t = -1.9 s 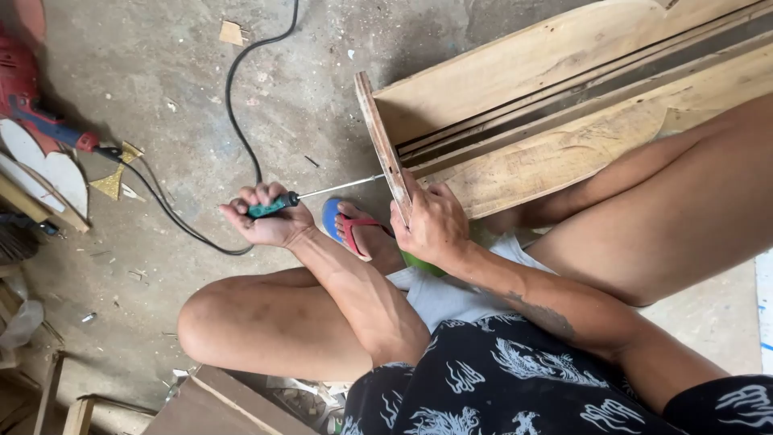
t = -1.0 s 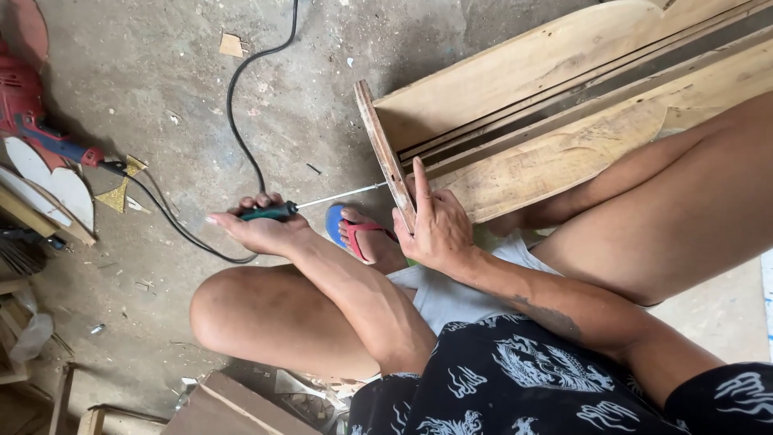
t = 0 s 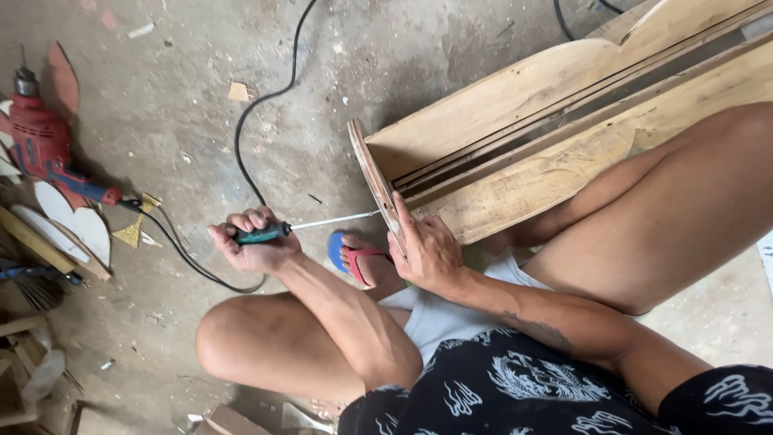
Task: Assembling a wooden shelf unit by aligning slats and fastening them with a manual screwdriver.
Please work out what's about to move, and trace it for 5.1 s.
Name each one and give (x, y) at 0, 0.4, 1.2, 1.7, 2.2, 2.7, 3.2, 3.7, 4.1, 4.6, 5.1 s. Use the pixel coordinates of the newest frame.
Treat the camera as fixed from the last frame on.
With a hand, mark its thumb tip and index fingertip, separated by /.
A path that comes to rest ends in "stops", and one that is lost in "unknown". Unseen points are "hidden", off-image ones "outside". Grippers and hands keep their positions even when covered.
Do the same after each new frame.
green-handled screwdriver: (287, 228) (302, 243) (299, 245) (294, 226) (300, 244) (302, 235) (295, 222) (298, 224) (298, 234) (187, 299) (254, 250)
wooden shelf unit: (558, 133) (566, 133) (563, 122) (550, 128) (547, 130) (549, 129) (548, 131) (546, 131) (544, 127) (553, 132) (552, 112)
scalloped wooden slat: (574, 126) (574, 126) (574, 126) (574, 126) (574, 126) (574, 126) (574, 126) (574, 126) (574, 126) (574, 126) (570, 108)
left hand: (218, 236)/(227, 234) (227, 263)/(250, 266) (220, 277)/(242, 275) (224, 220)/(242, 225) (221, 260)/(239, 255) (235, 251)/(246, 246) (217, 231)/(231, 218) (223, 237)/(242, 237) (219, 270)/(245, 269) (44, 402)/(88, 342) (190, 198)/(201, 217)
right hand: (392, 238)/(395, 192) (392, 233)/(396, 188) (395, 229)/(395, 185) (395, 230)/(400, 183) (394, 230)/(398, 184) (394, 231)/(399, 185) (398, 227)/(402, 181) (397, 228)/(403, 181) (397, 226)/(398, 182) (430, 194)/(427, 163) (466, 162)/(463, 152)

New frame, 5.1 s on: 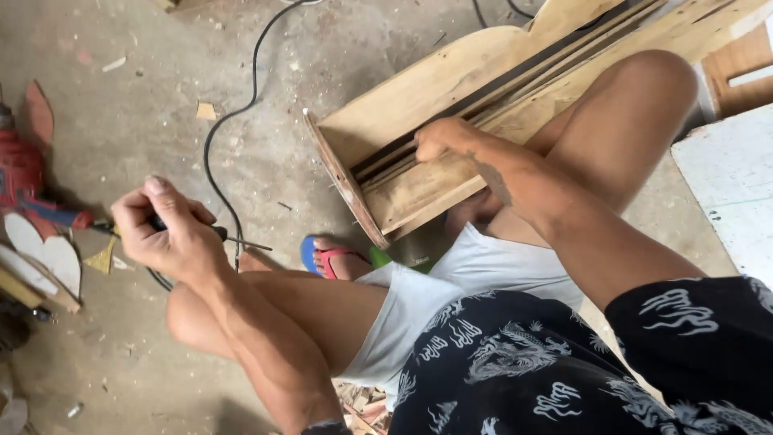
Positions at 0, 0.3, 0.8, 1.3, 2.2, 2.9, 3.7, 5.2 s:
green-handled screwdriver: (217, 233) (210, 225) (208, 222) (219, 230) (239, 183) (237, 187) (236, 190) (275, 230)
wooden shelf unit: (501, 103) (499, 111) (502, 112) (505, 109) (502, 87) (511, 87) (510, 85) (503, 103)
scalloped wooden slat: (513, 93) (513, 100) (514, 95) (525, 92) (519, 83) (525, 74) (525, 74) (494, 83)
left hand: (149, 181)/(162, 201) (150, 165)/(163, 188) (151, 160)/(159, 181) (179, 148)/(184, 172) (252, 154)/(254, 170) (251, 156)/(254, 175) (248, 157)/(251, 176) (369, 186)/(355, 140)
right hand: (430, 158)/(427, 151) (437, 157)/(423, 160) (416, 149)/(415, 143) (474, 132)/(472, 123) (444, 128)/(452, 129) (449, 130)/(449, 131) (451, 127)/(446, 129) (477, 111)/(471, 106)

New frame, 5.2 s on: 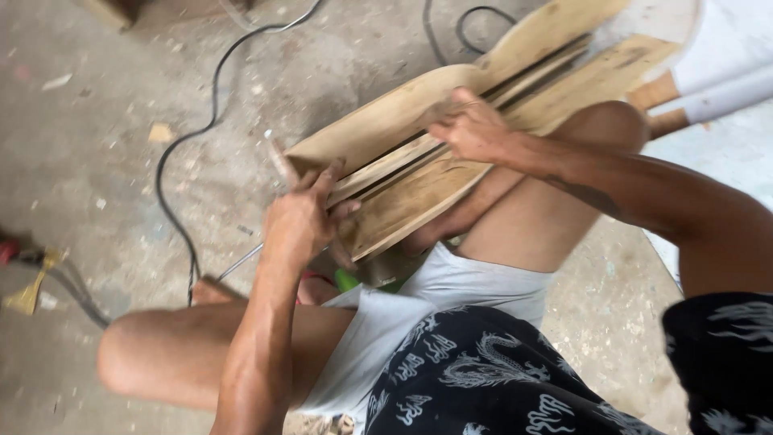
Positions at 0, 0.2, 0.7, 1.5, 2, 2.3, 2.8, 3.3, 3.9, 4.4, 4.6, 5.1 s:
green-handled screwdriver: (256, 251) (273, 234) (322, 197) (316, 190) (155, 274) (218, 291) (303, 234) stops
wooden shelf unit: (471, 133) (476, 147) (479, 152) (486, 143) (474, 130) (474, 130) (470, 127) (474, 123) (471, 123) stops
scalloped wooden slat: (465, 114) (472, 121) (477, 105) (480, 91) (474, 95) (473, 108) (470, 111) (463, 119) stops
left hand: (353, 207)/(338, 162) (345, 186)/(343, 171) (341, 185)/(336, 170) (339, 174)/(326, 159) (109, 269)/(13, 251) (204, 263)/(164, 253) (333, 218)/(283, 199) (328, 211)/(309, 192) (330, 211)/(318, 196) (335, 214)/(285, 200) (333, 213)/(280, 201) (323, 210)/(295, 203)
right hand: (449, 139)/(443, 135) (447, 127)/(438, 132) (461, 109)/(439, 114) (486, 65)/(463, 75) (457, 86)/(446, 87) (461, 75)/(458, 90) (459, 91)/(452, 93) (453, 98)/(444, 94) (422, 112)/(420, 110) (421, 110)/(432, 108) (424, 111)/(433, 111) (425, 114)/(431, 116)

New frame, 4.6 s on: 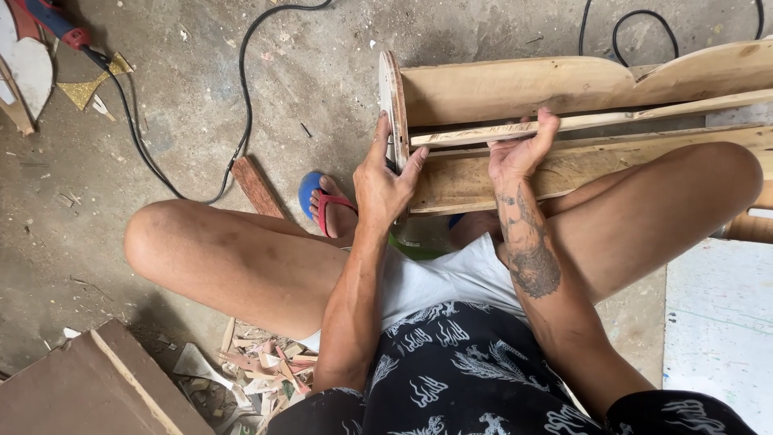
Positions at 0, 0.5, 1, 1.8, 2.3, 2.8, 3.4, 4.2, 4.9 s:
green-handled screwdriver: (391, 164) (389, 161) (387, 162) (389, 164) (390, 161) (183, 172) (279, 139) (291, 140) (304, 136)
left hand: (427, 152)/(383, 115) (420, 144)/(391, 125) (418, 143)/(391, 127) (420, 154)/(388, 122) (424, 155)/(390, 120) (119, 177)/(58, 156) (201, 111)/(213, 121) (216, 109)/(228, 118) (262, 118)/(263, 121)

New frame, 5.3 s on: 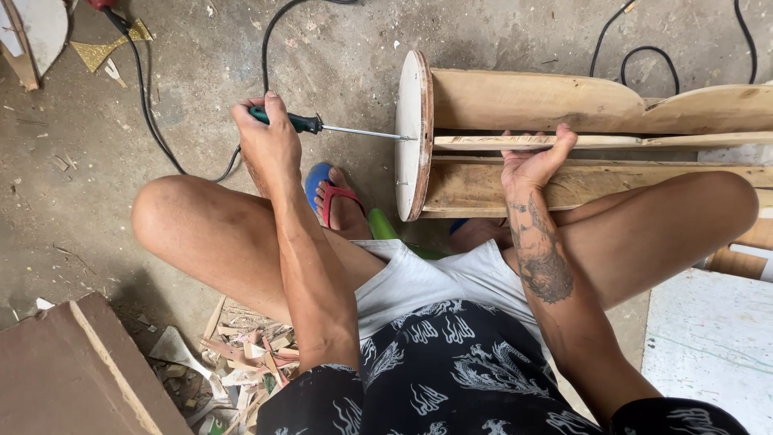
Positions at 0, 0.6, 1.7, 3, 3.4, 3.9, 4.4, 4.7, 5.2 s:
green-handled screwdriver: (316, 124) (319, 124) (318, 124) (328, 131) (322, 141) (328, 150) (331, 139) stops
left hand: (271, 96)/(267, 104) (274, 94)/(267, 103) (275, 94)/(268, 101) (275, 103)/(269, 108) (215, 130)/(252, 124) (230, 147)/(260, 145) (241, 123)/(265, 123) (224, 120)/(254, 139) (238, 122)/(261, 133)

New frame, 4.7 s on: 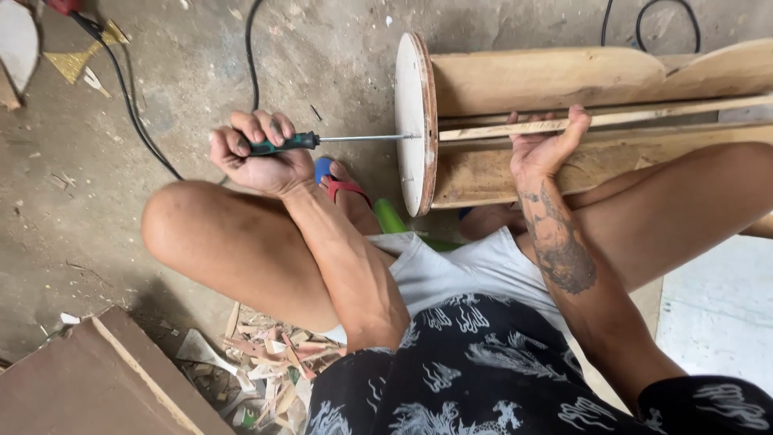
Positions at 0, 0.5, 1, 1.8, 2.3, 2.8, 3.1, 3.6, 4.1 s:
green-handled screwdriver: (316, 140) (319, 143) (315, 146) (325, 142) (319, 150) (324, 146) (328, 141) (324, 139) (278, 164)
scalloped wooden slat: (612, 118) (615, 121) (611, 123) (615, 121) (611, 118) (614, 121) (621, 125) (618, 124) (627, 125)
left hand: (208, 135)/(241, 152) (224, 135)/(248, 144) (212, 141)/(240, 153) (237, 135)/(265, 134) (217, 147)/(258, 149) (249, 132)/(254, 124) (253, 125)/(248, 106) (249, 127)/(238, 112) (174, 107)/(172, 93)

